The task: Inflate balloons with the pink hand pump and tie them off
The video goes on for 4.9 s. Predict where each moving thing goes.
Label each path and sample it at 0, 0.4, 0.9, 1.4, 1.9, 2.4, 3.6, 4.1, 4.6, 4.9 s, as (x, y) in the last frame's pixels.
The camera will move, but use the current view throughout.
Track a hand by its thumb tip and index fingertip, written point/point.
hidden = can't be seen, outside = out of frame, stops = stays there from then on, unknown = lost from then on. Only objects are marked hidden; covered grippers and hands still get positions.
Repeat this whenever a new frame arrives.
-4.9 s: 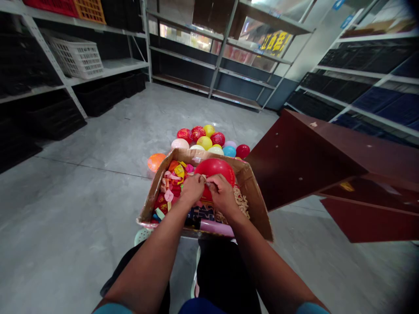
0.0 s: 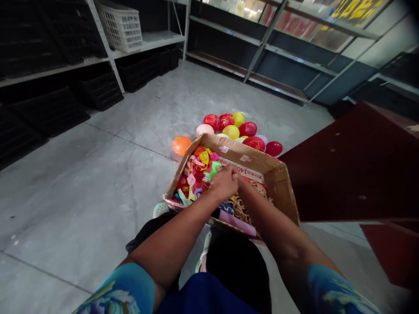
green balloon: hidden (239, 168) (229, 163) (210, 150) (207, 156) (211, 159) (213, 162) (202, 162) (192, 144) (188, 140)
pink hand pump: (233, 222) (233, 222) (233, 222) (253, 210) (257, 206) (250, 200) (249, 200) (239, 195) (249, 202) (247, 203)
left hand: (235, 174)/(234, 173) (237, 175)/(236, 164) (232, 166)/(233, 166) (219, 151)/(220, 151) (216, 159)/(217, 155) (223, 160)/(222, 158) (225, 155)/(228, 161) (214, 151)/(216, 165) (208, 144)/(207, 156) (206, 142)/(204, 153)

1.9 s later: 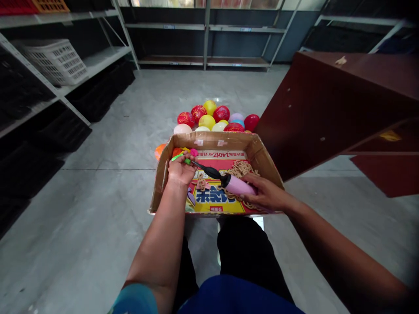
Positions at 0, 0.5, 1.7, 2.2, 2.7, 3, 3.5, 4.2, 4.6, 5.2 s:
green balloon: (177, 158) (180, 159) (183, 161) (173, 164) (155, 152) (149, 150) (148, 147) (147, 148) (137, 149) (155, 145)
pink hand pump: (234, 185) (229, 182) (227, 182) (217, 181) (228, 184) (227, 186) (202, 177) (208, 186) (211, 185) (207, 184)
left hand: (187, 157)/(185, 153) (193, 155)/(190, 154) (192, 150)/(197, 155) (182, 150)/(187, 163) (172, 147)/(173, 158) (169, 146)/(170, 157) (169, 144)/(171, 157) (170, 144)/(171, 158) (163, 144)/(164, 159) (178, 144)/(179, 161)
right hand: (241, 197)/(236, 186) (235, 193)/(232, 184) (233, 194)/(229, 182) (225, 195)/(223, 182) (240, 202)/(235, 187) (237, 203)/(232, 187) (214, 200)/(212, 181) (219, 202)/(215, 188) (225, 201)/(219, 190) (219, 199)/(214, 187)

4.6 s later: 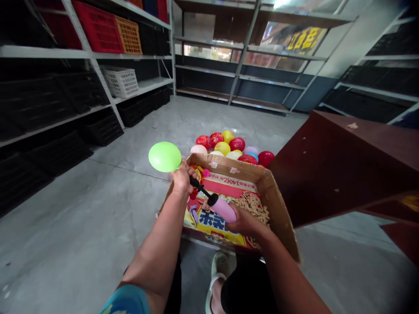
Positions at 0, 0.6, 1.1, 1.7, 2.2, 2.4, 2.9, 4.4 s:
green balloon: (165, 157) (180, 158) (156, 156) (170, 160) (152, 155) (165, 157) (148, 155) (167, 159)
pink hand pump: (219, 206) (216, 204) (228, 212) (216, 203) (225, 209) (218, 205) (227, 209) (218, 205)
left hand: (186, 159)/(185, 171) (199, 161)/(196, 176) (183, 159)/(182, 170) (196, 163)/(194, 177) (182, 159)/(182, 173) (192, 162)/(191, 176) (181, 159)/(181, 173) (197, 165)/(196, 179)
right hand: (228, 228)/(225, 214) (223, 223)/(220, 210) (239, 230)/(231, 216) (222, 220)/(221, 207) (236, 226)/(231, 211) (228, 223)/(225, 210) (238, 226)/(232, 214) (225, 222)/(223, 210)

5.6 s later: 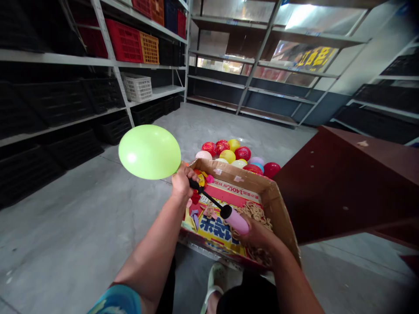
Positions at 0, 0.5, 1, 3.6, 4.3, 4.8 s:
green balloon: (150, 152) (174, 159) (159, 153) (239, 176) (248, 185) (222, 185)
pink hand pump: (232, 217) (222, 208) (234, 217) hidden (242, 249) (242, 249)
left hand: (188, 161)/(186, 175) (204, 168)/(202, 183) (192, 161)/(191, 176) unknown
right hand: (239, 237)/(233, 221) (229, 224)/(228, 214) (244, 235)/(239, 221) (226, 205)/(223, 197) (220, 198)/(217, 199) (245, 225)/(246, 222)

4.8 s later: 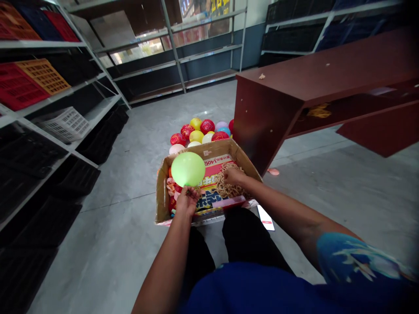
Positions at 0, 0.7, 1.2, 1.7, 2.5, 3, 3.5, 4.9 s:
green balloon: (188, 170) (182, 162) (188, 162) (182, 164) (192, 167) (196, 162) (221, 174) (204, 165)
tan rubber band: hidden (214, 178) (200, 186) (195, 184) (194, 191) (195, 194) (190, 187) (196, 198)
right hand: (224, 185)/(224, 182) (218, 180)/(220, 178) (202, 186)/(205, 185) (197, 180)/(200, 180) (198, 195)/(196, 196) (195, 203)/(199, 201) (169, 170)/(174, 176) (193, 195)/(196, 195)

